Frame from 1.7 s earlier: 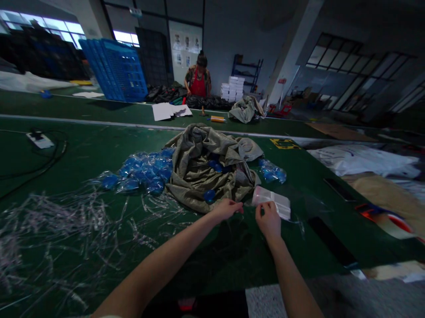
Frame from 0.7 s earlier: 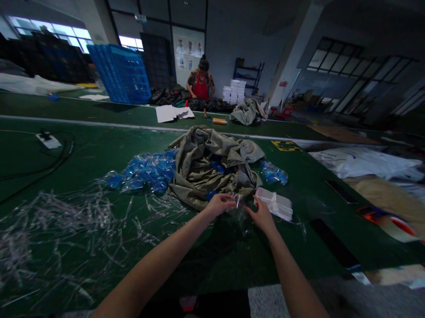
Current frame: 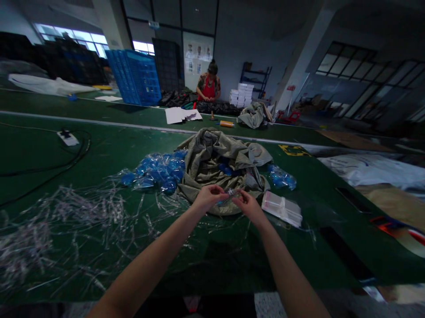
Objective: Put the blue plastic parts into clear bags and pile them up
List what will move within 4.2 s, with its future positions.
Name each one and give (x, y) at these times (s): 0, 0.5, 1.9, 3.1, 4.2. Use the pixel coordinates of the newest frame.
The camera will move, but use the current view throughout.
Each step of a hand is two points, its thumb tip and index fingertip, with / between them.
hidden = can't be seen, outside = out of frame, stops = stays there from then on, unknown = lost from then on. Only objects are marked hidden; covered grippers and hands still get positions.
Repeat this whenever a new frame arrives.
small clear plastic bag: (230, 194) (221, 193) (218, 203) (218, 201) (220, 196)
left hand: (230, 195)/(224, 194) (215, 191)/(218, 191) (220, 203)/(222, 200) (216, 197)/(216, 202) (217, 190)/(215, 203)
right hand: (234, 198)/(236, 192) (229, 195)/(232, 197) (217, 198)/(219, 204) (222, 193)/(228, 193) (226, 189)/(226, 193)

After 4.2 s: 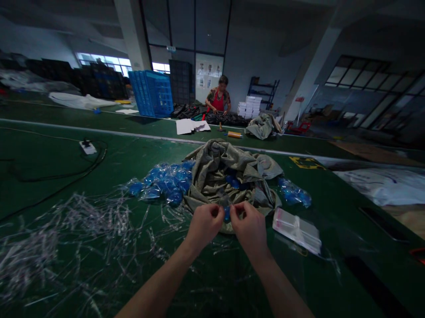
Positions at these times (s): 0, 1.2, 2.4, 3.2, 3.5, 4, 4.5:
round blue plastic part: (227, 213) (226, 213) (221, 212) (218, 207) (221, 206) (217, 207) (221, 207)
small clear plastic bag: (226, 215) (198, 190) (212, 206) (213, 205) (212, 203) (212, 209) (214, 208)
left hand: (223, 208)/(221, 222) (203, 197)/(200, 204) (219, 214)/(214, 217) (222, 217)/(217, 219) (215, 215)/(213, 216) (221, 220)/(222, 220) (199, 204)/(207, 199)
right hand: (233, 207)/(233, 212) (232, 211)/(230, 207) (221, 217)/(224, 214) (220, 213)/(222, 206) (221, 211)/(225, 206) (219, 214)/(222, 205) (223, 215)/(225, 202)

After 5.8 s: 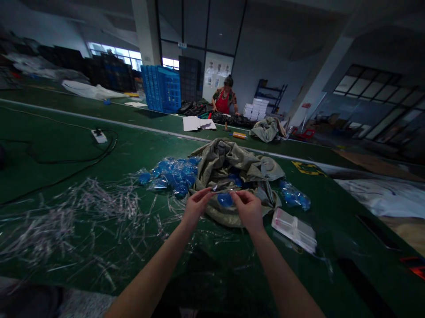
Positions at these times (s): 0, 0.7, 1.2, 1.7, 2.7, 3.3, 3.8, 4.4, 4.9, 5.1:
round blue plastic part: (224, 201) (219, 197) (220, 201) (212, 212) (218, 217) (221, 216) stops
small clear plastic bag: (222, 195) (223, 195) (224, 200) (216, 209) (221, 215) (224, 214) stops
left hand: (212, 193)/(213, 191) (217, 191)/(218, 191) (217, 190)/(219, 191) (212, 197)/(210, 197) (226, 202)/(228, 200) (229, 202)/(227, 204) (228, 202)/(226, 203) (224, 197)/(226, 198) (229, 203)/(229, 203) (229, 202)/(227, 203)
right hand: (232, 192)/(231, 195) (234, 198)/(233, 199) (233, 197)/(232, 199) (227, 200)/(226, 201) (228, 203)/(225, 201) (230, 204)/(225, 201) stops

